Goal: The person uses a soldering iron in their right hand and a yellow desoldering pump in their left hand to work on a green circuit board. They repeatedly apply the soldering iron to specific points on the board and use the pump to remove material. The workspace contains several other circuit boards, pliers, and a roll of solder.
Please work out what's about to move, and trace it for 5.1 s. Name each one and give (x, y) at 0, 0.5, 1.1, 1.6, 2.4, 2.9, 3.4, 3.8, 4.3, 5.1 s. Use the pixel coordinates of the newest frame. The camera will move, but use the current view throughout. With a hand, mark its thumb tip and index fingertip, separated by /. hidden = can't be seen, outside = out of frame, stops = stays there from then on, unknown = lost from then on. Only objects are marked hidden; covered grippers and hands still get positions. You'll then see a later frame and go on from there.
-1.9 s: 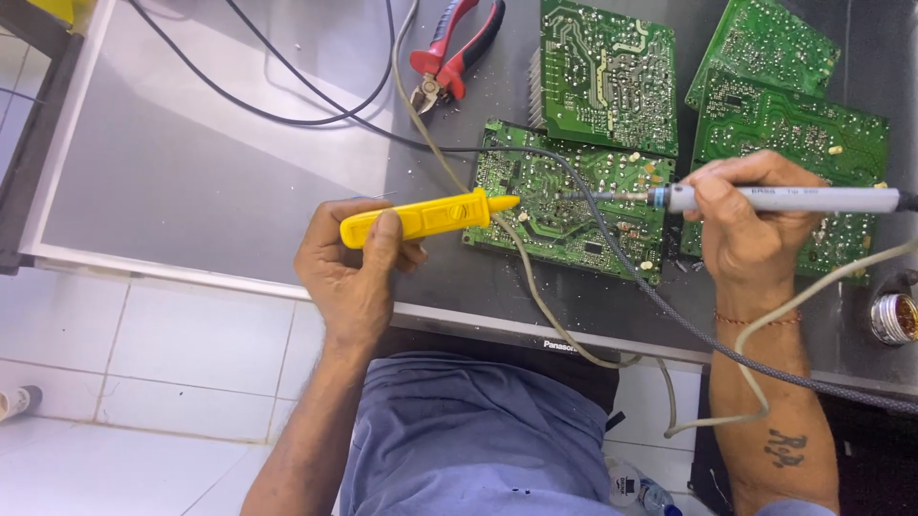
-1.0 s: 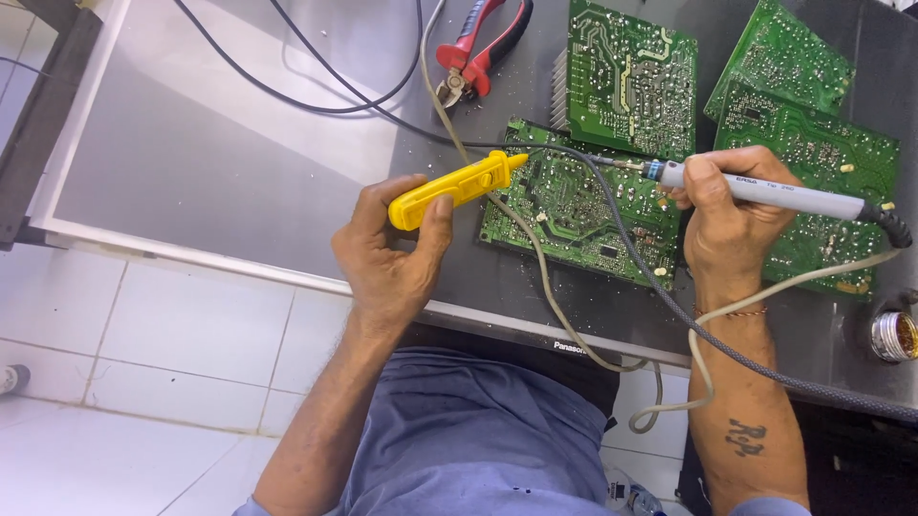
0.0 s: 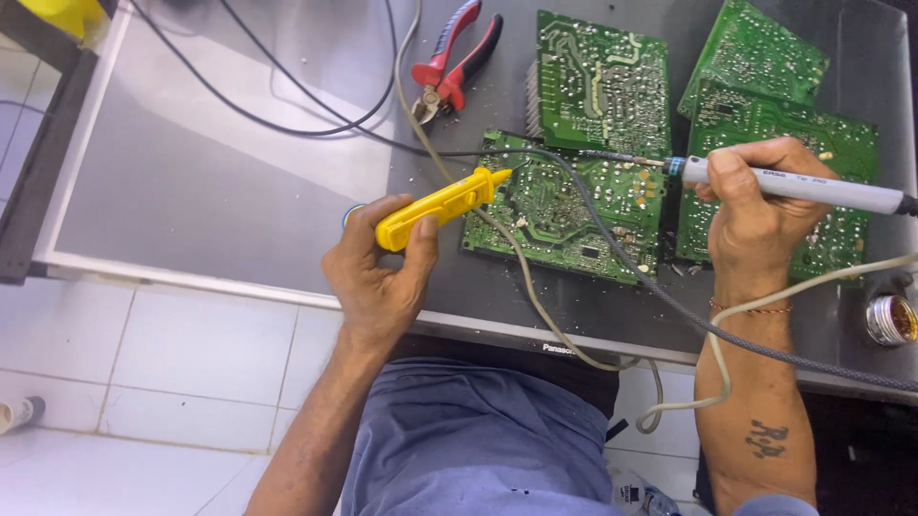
yellow desoldering pump: (440, 208) (504, 189) (499, 185) (501, 187) (499, 186) stops
grey soldering iron: (760, 181) (767, 194) (748, 191) stops
left hand: (424, 219)/(406, 201) (491, 197)/(476, 180) (490, 191)/(474, 180) (491, 193)/(476, 180) (492, 195)/(474, 181) (492, 194)/(474, 179) (487, 195)/(475, 180) (486, 198)/(469, 175) stops
right hand: (722, 152)/(722, 158) (731, 166)/(732, 170) (707, 163)/(709, 171) (704, 160)/(704, 171) (698, 165)/(700, 171) stops

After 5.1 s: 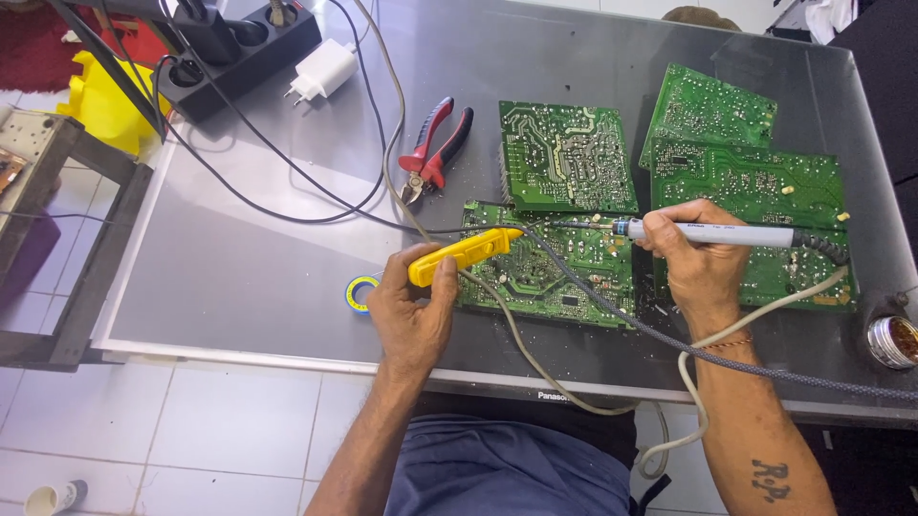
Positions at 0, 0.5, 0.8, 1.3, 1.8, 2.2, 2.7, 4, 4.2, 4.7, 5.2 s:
yellow desoldering pump: (463, 254) (463, 255) (464, 255) (466, 257) (469, 259) (467, 258) (470, 255) (489, 268) stops
grey soldering iron: (694, 232) (701, 232) (697, 233) (696, 234) (696, 234) (693, 234) (724, 232) (744, 251) (744, 250) (745, 248) (733, 251)
left hand: (455, 262)/(440, 244) (455, 263)/(438, 246) (455, 264)/(438, 247) (456, 265)/(441, 247) (457, 268)/(442, 247) (456, 268)/(439, 249) (453, 267)/(440, 247) (467, 266)/(460, 263) stops
right hand: (648, 213)/(655, 218) (653, 211)/(657, 218) (651, 212)/(656, 219) (650, 214)/(655, 218) (648, 216)/(653, 220) (645, 215)/(648, 221) (680, 210)/(680, 215) (700, 236)/(701, 240) (700, 236)/(703, 240) (702, 236)/(702, 239) (686, 235)/(689, 239)

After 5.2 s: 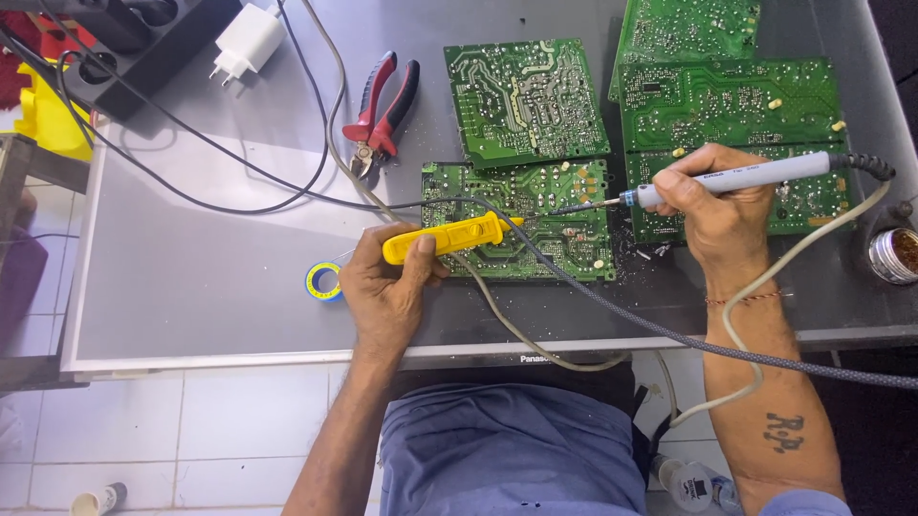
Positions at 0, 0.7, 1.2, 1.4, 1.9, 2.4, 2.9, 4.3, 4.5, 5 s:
yellow desoldering pump: (450, 236) (451, 238) (449, 235) (441, 242) (450, 239) (421, 236) (424, 237) (399, 229) (394, 227) (399, 235)
grey soldering iron: (710, 183) (709, 183) (715, 181) (723, 181) (717, 183) (714, 180) (732, 178) (672, 133) (665, 136) (656, 141)
left hand: (427, 239)/(419, 236) (427, 239)/(420, 237) (418, 238)/(418, 233) (413, 241)/(411, 240) (424, 240)/(419, 237) (391, 238)/(390, 238) (392, 242)/(393, 238) (373, 239)/(370, 230) stops
right hand: (658, 173)/(662, 177) (660, 174)/(661, 181) (664, 172)/(668, 178) (674, 171)/(679, 176) (670, 172)/(672, 177) (668, 170)/(670, 178) (688, 169)/(690, 173) (626, 130)/(630, 132) (620, 135)/(623, 136) (609, 137)/(614, 142)

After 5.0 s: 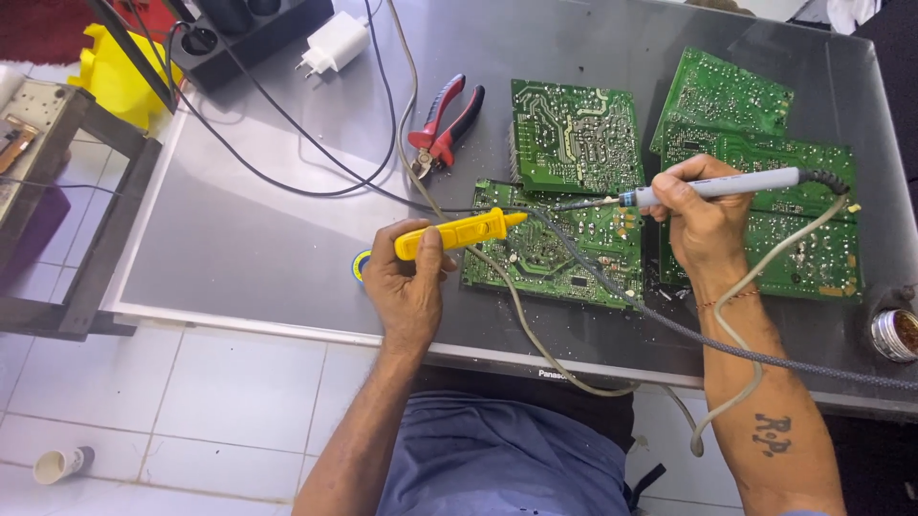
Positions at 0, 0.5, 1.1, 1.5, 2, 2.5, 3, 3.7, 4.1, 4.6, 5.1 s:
yellow desoldering pump: (458, 232) (450, 231) (455, 238) (426, 297) (461, 315) (458, 333) (466, 361) (415, 212) (470, 194) stops
green circuit board with black chip: (555, 244) (555, 244) (555, 244) (555, 244) (557, 245) (555, 258) (554, 262) stops
left hand: (433, 233)/(430, 227) (427, 235)/(422, 228) (416, 238)/(423, 234) (454, 246)/(439, 254) (478, 306)/(509, 249) (494, 313)/(515, 274) (486, 344)/(519, 294) (397, 173)/(407, 170) (476, 174)/(470, 169) stops
right hand: (655, 180)/(659, 184) (658, 175)/(662, 181) (668, 175)/(671, 182) (666, 171)/(669, 177) (671, 170)/(676, 177) (675, 174)/(679, 177) (658, 182)/(663, 187) stops

